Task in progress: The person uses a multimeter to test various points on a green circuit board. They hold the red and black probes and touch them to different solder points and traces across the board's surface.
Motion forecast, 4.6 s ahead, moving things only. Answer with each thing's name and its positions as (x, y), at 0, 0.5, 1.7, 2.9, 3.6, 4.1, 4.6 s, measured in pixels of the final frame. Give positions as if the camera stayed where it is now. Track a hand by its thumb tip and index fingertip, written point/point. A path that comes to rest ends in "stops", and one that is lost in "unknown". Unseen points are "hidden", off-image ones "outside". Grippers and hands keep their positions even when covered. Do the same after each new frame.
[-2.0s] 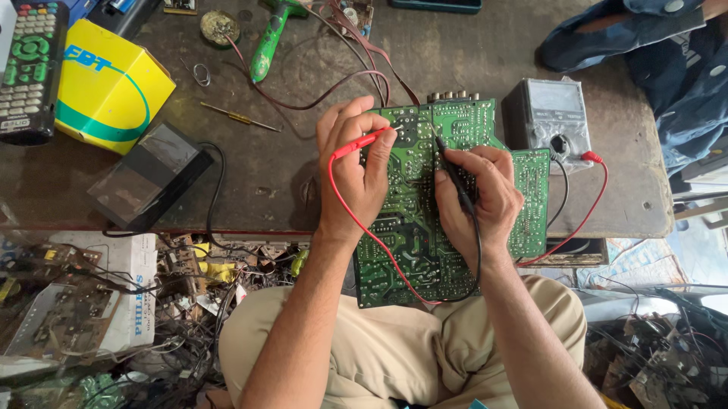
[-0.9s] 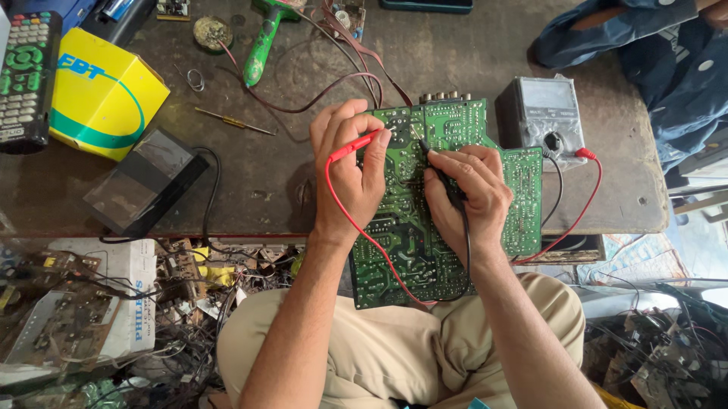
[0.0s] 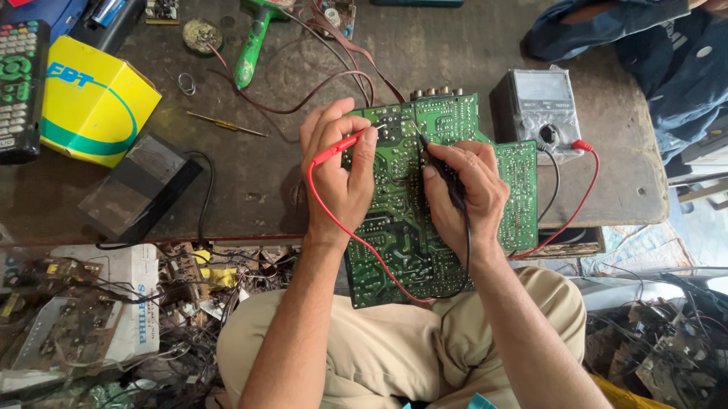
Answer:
red multimeter probe: (338, 148) (338, 150) (338, 151) (412, 213) (540, 284) (607, 207) (466, 162)
black multimeter probe: (444, 173) (442, 177) (436, 179) (465, 168) (530, 272) (321, 151) (330, 151)
left hand: (372, 131)/(364, 127) (372, 133)/(368, 132) (372, 134)/(368, 131) (434, 197)/(428, 173) (495, 261)/(511, 246) (345, 145)/(332, 135) (361, 136)/(346, 124)
right hand: (430, 166)/(434, 145) (428, 168)/(432, 156) (421, 173)/(423, 162) (455, 169)/(459, 160) (532, 280)/(542, 257) (572, 189)/(575, 191) (441, 149)/(451, 146)

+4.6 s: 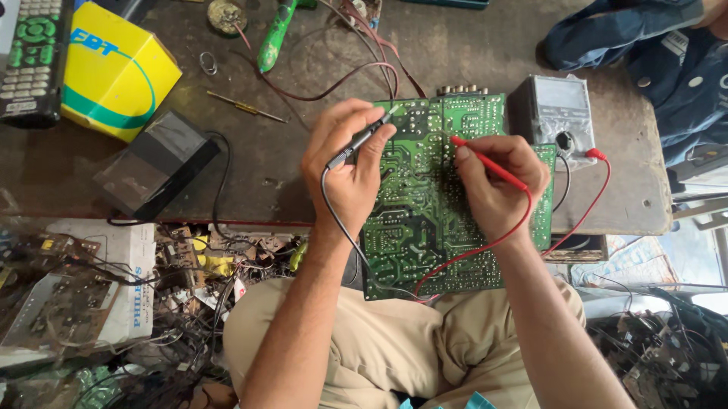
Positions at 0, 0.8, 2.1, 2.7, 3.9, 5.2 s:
red multimeter probe: (489, 164) (473, 166) (476, 171) (476, 170) (481, 171) (457, 168)
black multimeter probe: (358, 140) (374, 145) (377, 145) (377, 143) (358, 129) (390, 101)
left hand: (391, 128)/(378, 113) (411, 142)/(398, 120) (416, 137)/(404, 121) (419, 137)/(406, 121) (399, 121)/(392, 114) (425, 112)/(415, 109)
right hand: (465, 148)/(475, 146) (456, 154)/(459, 146) (461, 160)/(464, 153) (462, 161)/(465, 152) (460, 157)/(463, 152) (441, 162)/(441, 152)

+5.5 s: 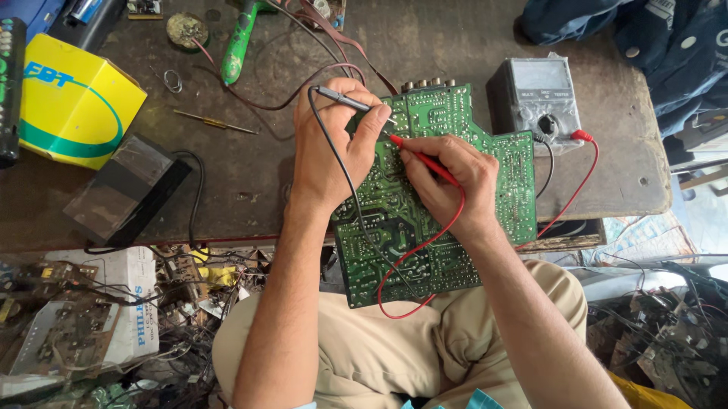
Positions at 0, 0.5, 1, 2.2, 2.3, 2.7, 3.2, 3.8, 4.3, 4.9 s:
black multimeter probe: (347, 101) (345, 110) (315, 124) (326, 123) (325, 123) (337, 109) (338, 98) (337, 97) (343, 92) (348, 103)
left hand: (385, 109)/(376, 107) (383, 113)/(374, 110) (355, 113)/(352, 111) (366, 114)/(361, 113) (365, 114)/(360, 113) (376, 107)/(371, 107) (380, 99)/(372, 105) (381, 101)/(374, 104) (385, 100)/(376, 102) (389, 106)/(381, 113)
right hand: (408, 154)/(408, 142) (407, 157)/(406, 145) (420, 146)/(424, 135) (423, 143)/(424, 133) (422, 143)/(424, 133) (415, 153)/(416, 144) (408, 154)/(409, 143) (407, 153)/(407, 140) (413, 153)/(415, 136) (417, 162)/(418, 144)

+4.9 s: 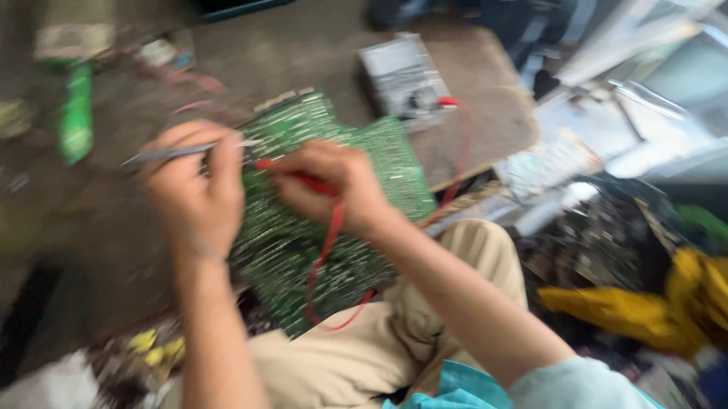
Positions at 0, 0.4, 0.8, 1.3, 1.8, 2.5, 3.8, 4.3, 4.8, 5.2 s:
red multimeter probe: (299, 177) (310, 178) (309, 178) (295, 168) (185, 244) (263, 226) (341, 254) (322, 241) (326, 161) (333, 165)
black multimeter probe: (182, 151) (159, 160) (137, 169) (99, 205) (110, 229) hidden (297, 228) (258, 212) (145, 224) (145, 214)
left hand: (227, 140)/(226, 148) (209, 125)/(236, 134) (169, 146)/(184, 140) (128, 166)/(137, 162) (118, 216)/(170, 215) (273, 170)/(298, 199) (309, 212)/(312, 212) (282, 205)/(300, 205) (173, 189)/(174, 178) (172, 183)/(161, 175)
right hand: (283, 183)/(274, 166) (290, 187)/(292, 175) (288, 180)/(283, 175) (278, 166)/(277, 154) (399, 226)/(400, 182) (659, 174)/outside unknown

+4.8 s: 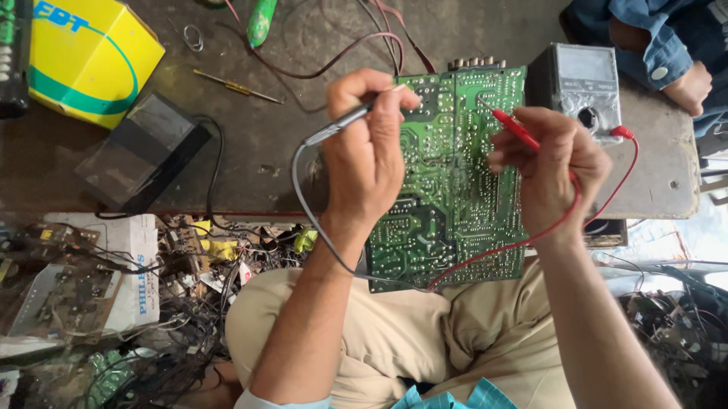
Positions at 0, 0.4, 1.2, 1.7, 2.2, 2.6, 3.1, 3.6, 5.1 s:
red multimeter probe: (528, 139) (521, 146) (488, 152) (486, 156) (484, 152) (484, 152) (484, 150) (485, 148) (478, 149)
black multimeter probe: (345, 120) (348, 111) (363, 110) stops
right hand: (556, 122)/(525, 119) (488, 123)/(500, 117) (467, 135)/(474, 132) (465, 135)/(472, 135) (464, 134)/(469, 129) (464, 133)/(470, 130) (463, 132)/(468, 127) (467, 128)/(473, 124) (461, 131)/(465, 126)

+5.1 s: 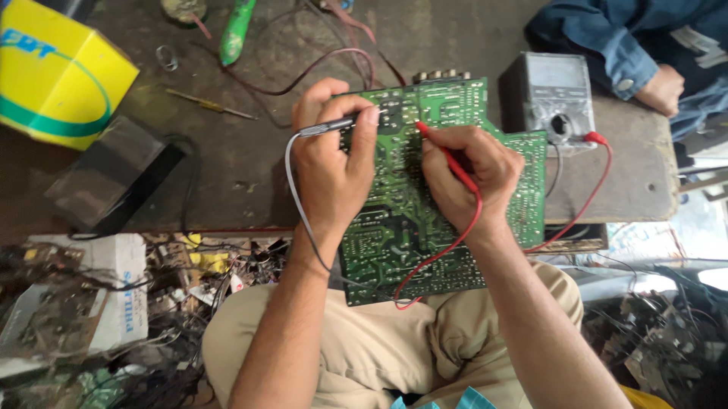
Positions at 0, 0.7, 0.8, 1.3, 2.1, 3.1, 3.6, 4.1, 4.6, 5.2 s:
red multimeter probe: (448, 158) (447, 161) (447, 162) (437, 163) (431, 163) (447, 157) (433, 149) stops
black multimeter probe: (332, 126) (330, 121) (328, 110) (348, 99) (349, 92) (318, 106) (325, 110) stops
left hand: (372, 112)/(364, 108) (373, 106)/(365, 103) (376, 98)/(367, 97) (394, 96)/(381, 102) (396, 93)/(382, 101) (370, 90)/(360, 95) (367, 94)/(359, 97) (372, 97)/(362, 96) stops
right hand: (432, 141)/(434, 136) (430, 145)/(432, 139) (428, 147)/(431, 140) (420, 152)/(422, 142) (417, 156)/(417, 142) (430, 145)/(434, 135) (423, 147)/(423, 127) stops

